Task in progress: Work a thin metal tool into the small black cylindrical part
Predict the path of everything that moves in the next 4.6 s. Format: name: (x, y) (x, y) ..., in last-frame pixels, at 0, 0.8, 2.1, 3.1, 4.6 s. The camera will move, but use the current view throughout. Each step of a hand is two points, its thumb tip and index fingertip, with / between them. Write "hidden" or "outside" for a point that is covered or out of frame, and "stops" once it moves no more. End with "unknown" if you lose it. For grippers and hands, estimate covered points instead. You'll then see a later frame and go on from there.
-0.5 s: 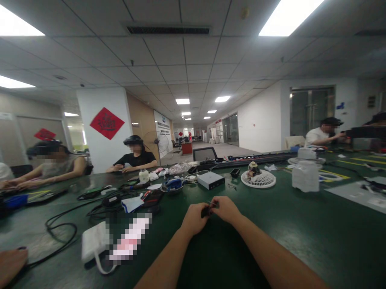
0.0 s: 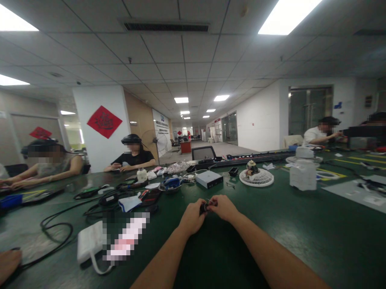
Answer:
right hand: (209, 208)/(209, 208) (215, 209)/(210, 207) (218, 209)/(219, 209) (211, 206)/(210, 204) (212, 209)/(209, 208)

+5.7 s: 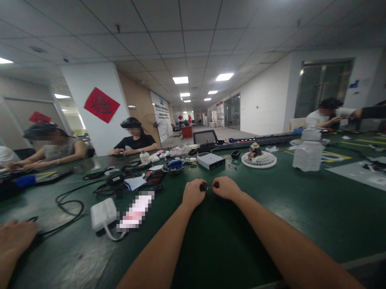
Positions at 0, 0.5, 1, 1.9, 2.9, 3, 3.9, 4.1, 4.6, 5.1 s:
left hand: (203, 189)/(207, 185) (203, 190)/(207, 185) (203, 190)/(207, 185) (203, 189)/(207, 185) (201, 187)/(203, 182) (201, 187)/(203, 182) (202, 188)/(204, 184) (204, 188)/(205, 184) (209, 192)/(211, 184) (210, 193)/(212, 184)

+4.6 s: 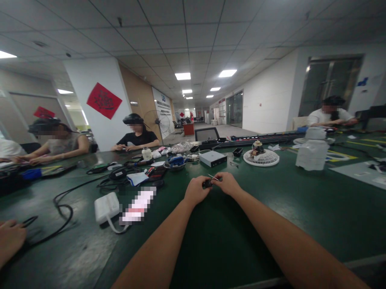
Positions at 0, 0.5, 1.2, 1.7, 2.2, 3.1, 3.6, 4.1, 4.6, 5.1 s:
left hand: (211, 188)/(212, 180) (212, 189)/(214, 180) (210, 189)/(213, 184) (210, 188)/(213, 182) (212, 190)/(214, 183) (205, 186)/(207, 179) (205, 186)/(207, 179) (205, 186)/(208, 179) (204, 182)/(203, 175) (205, 184)/(205, 176)

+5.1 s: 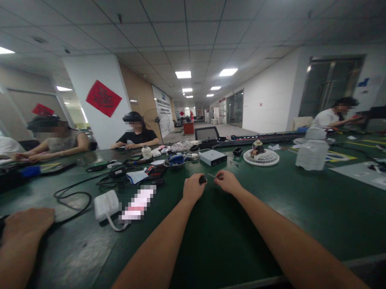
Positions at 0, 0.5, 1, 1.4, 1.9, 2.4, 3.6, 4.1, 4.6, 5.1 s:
small black cylindrical part: (203, 179) (208, 183) (208, 184) (208, 184) (200, 180) stops
left hand: (205, 183)/(205, 175) (212, 188)/(215, 178) (212, 188)/(215, 180) (212, 189)/(216, 181) (202, 183)/(203, 178) stops

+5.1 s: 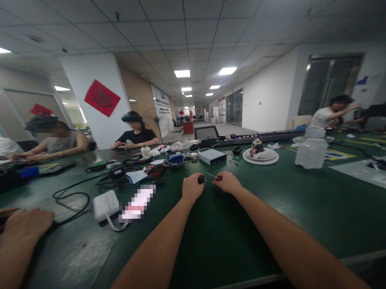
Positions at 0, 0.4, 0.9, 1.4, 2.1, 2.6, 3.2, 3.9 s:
left hand: (203, 182)/(203, 176) (207, 185)/(207, 178) (211, 187)/(213, 179) (207, 185)/(209, 178) (204, 184)/(205, 178) stops

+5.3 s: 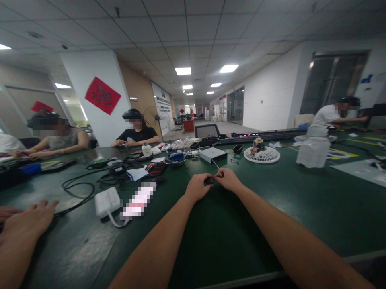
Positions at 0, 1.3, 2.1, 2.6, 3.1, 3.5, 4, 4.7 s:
small black cylindrical part: (209, 181) (209, 179) (199, 174) (197, 173) (201, 175) (204, 176) stops
thin metal tool: (217, 167) (217, 168) (210, 174) (212, 173) (213, 172) (214, 170) (216, 168) (217, 170)
left hand: (212, 186)/(214, 178) (211, 183)/(212, 175) (202, 177)/(200, 173) (200, 176)/(198, 172) (204, 179)/(203, 173) (206, 180)/(206, 174) stops
right hand: (216, 179)/(221, 178) (213, 178)/(219, 180) (213, 173)/(212, 175) (218, 174)/(215, 173) (215, 171)/(215, 170) (217, 164)/(217, 168) (219, 162)/(218, 167) (220, 162)/(220, 168)

